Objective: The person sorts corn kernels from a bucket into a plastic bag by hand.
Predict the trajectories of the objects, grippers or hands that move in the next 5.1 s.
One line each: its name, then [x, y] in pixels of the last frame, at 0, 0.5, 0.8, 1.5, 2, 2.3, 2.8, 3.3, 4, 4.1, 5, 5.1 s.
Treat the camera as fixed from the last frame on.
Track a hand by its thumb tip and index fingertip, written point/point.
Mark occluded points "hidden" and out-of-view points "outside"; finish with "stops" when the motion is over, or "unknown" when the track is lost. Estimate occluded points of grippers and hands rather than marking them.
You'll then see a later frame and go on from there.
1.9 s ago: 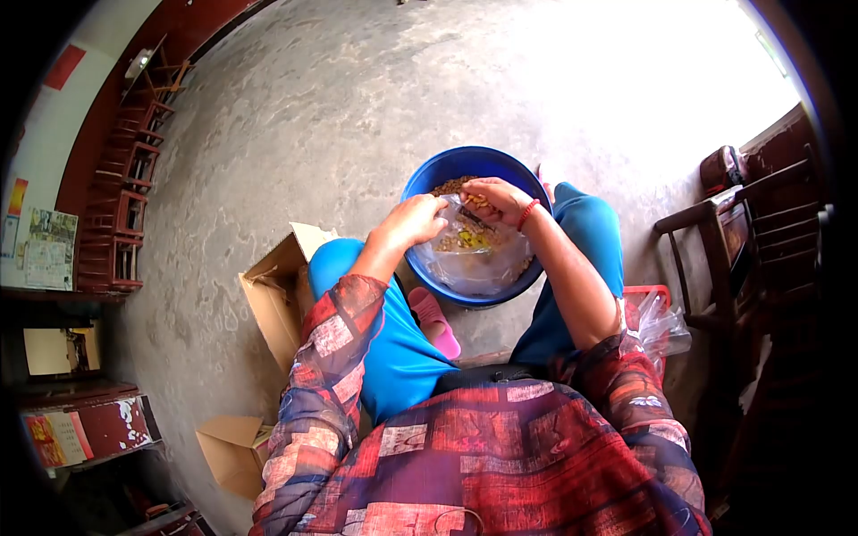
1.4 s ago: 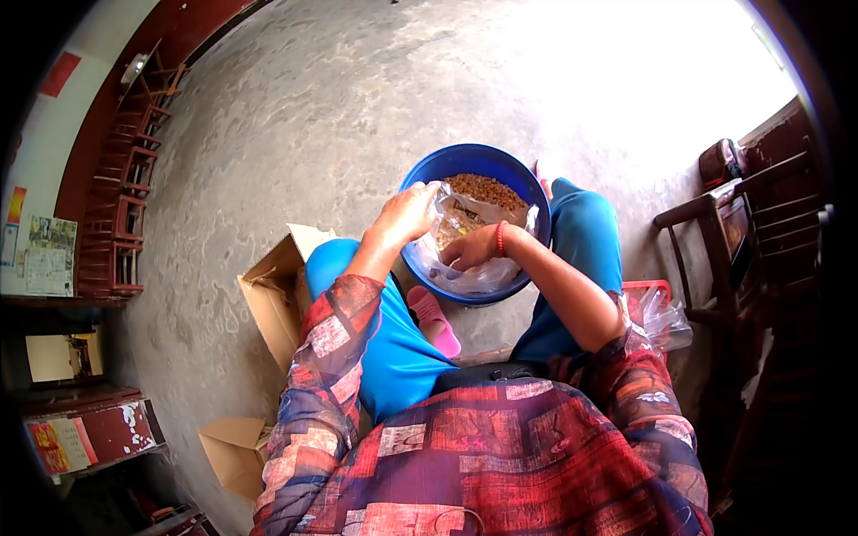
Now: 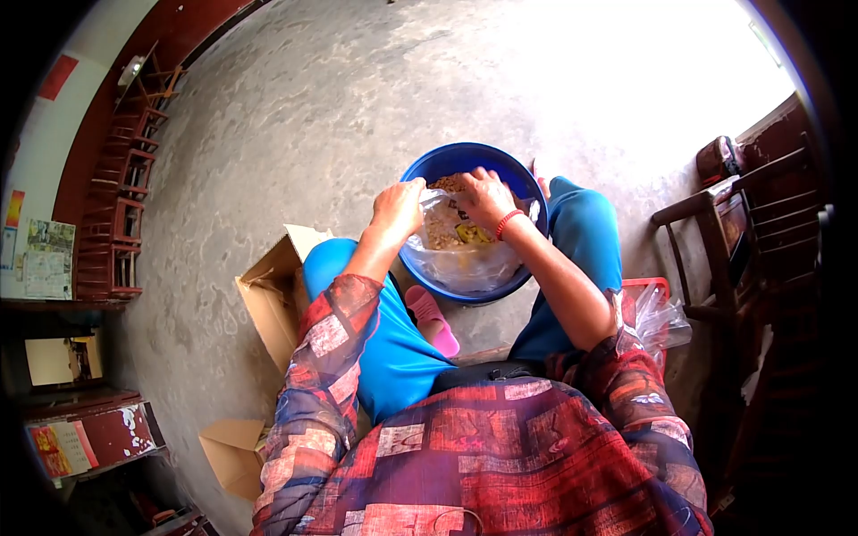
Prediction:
left hand: [416, 204]/[422, 189] [425, 205]/[457, 200] [441, 211]/[467, 209] [425, 215]/[439, 207] [417, 210]/[432, 199] [416, 211]/[433, 200] [418, 210]/[432, 202] [421, 219]/[438, 210] [429, 216]/[442, 207] stops
right hand: [465, 190]/[465, 190] [469, 194]/[471, 186] [478, 215]/[481, 194] [478, 170]/[473, 175] [438, 244]/[428, 241] [453, 200]/[448, 197] [473, 212]/[474, 212] [485, 211]/[480, 196] [473, 186]/[471, 193] [477, 170]/[474, 179] [461, 190]/[453, 194] [478, 170]/[472, 170]

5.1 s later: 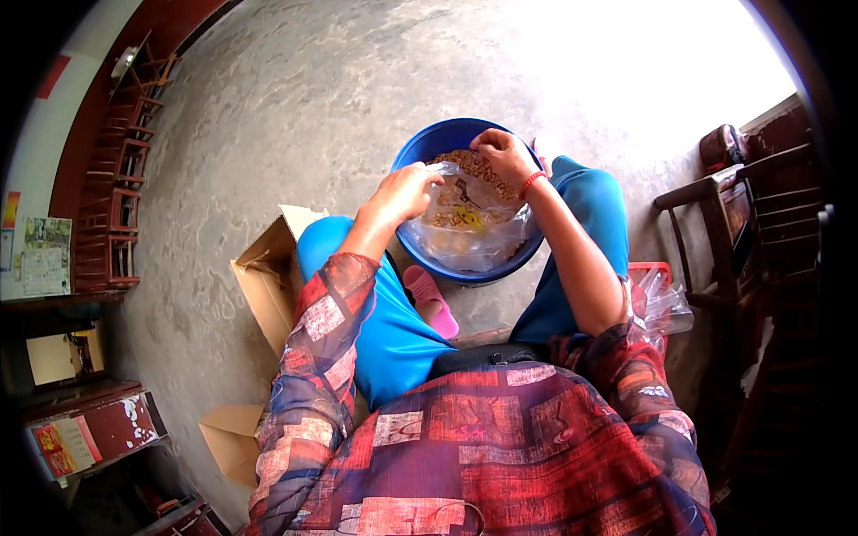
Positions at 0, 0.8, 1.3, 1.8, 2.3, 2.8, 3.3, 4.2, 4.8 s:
left hand: [423, 195]/[440, 181] [431, 199]/[443, 186] [428, 198]/[439, 186] [428, 197]/[440, 180] [432, 197]/[444, 180] [432, 197]/[444, 182] [434, 189]/[441, 157] [420, 182]/[439, 157] [420, 179]/[444, 168]
right hand: [477, 147]/[472, 147] [476, 172]/[475, 175] [461, 172]/[461, 182] [454, 210]/[442, 208] [499, 196]/[488, 186] [478, 169]/[475, 174] [462, 164]/[457, 168] [483, 187]/[490, 185] [498, 203]/[489, 192]

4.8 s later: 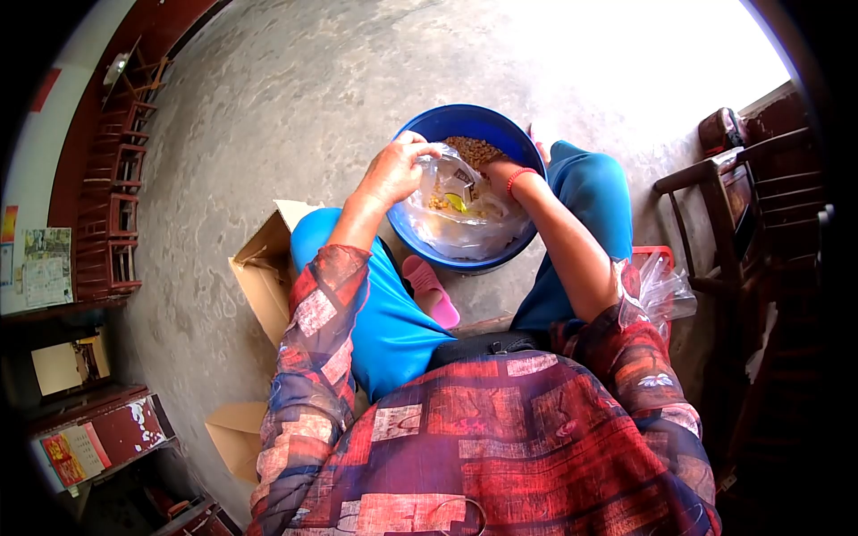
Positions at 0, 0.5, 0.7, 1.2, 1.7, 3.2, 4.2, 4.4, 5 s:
left hand: [411, 167]/[435, 155] [424, 173]/[434, 162] [422, 184]/[433, 161] [418, 181]/[434, 157] [425, 179]/[436, 158] [419, 170]/[421, 136] [420, 171]/[434, 164] stops
right hand: [494, 189]/[484, 178] [474, 152]/[476, 153] [470, 132]/[469, 144] [440, 213]/[430, 214] [483, 159]/[479, 152] [453, 161]/[451, 170] [472, 204]/[461, 192] [478, 201]/[470, 193] [479, 141]/[476, 140]

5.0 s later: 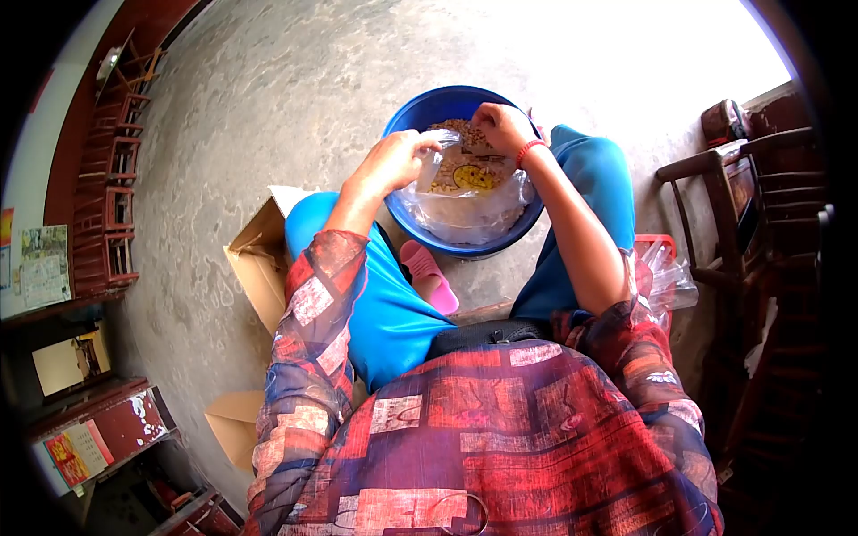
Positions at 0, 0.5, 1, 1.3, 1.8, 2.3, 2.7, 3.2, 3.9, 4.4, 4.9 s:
right hand: [479, 124]/[476, 123] [484, 176]/[484, 171] [468, 138]/[469, 150] [472, 133]/[473, 141] [444, 179]/[433, 180] [460, 179]/[456, 176] [476, 138]/[464, 127] [488, 178]/[487, 177] [461, 121]/[456, 135] [437, 150]/[427, 161] [475, 156]/[472, 155]

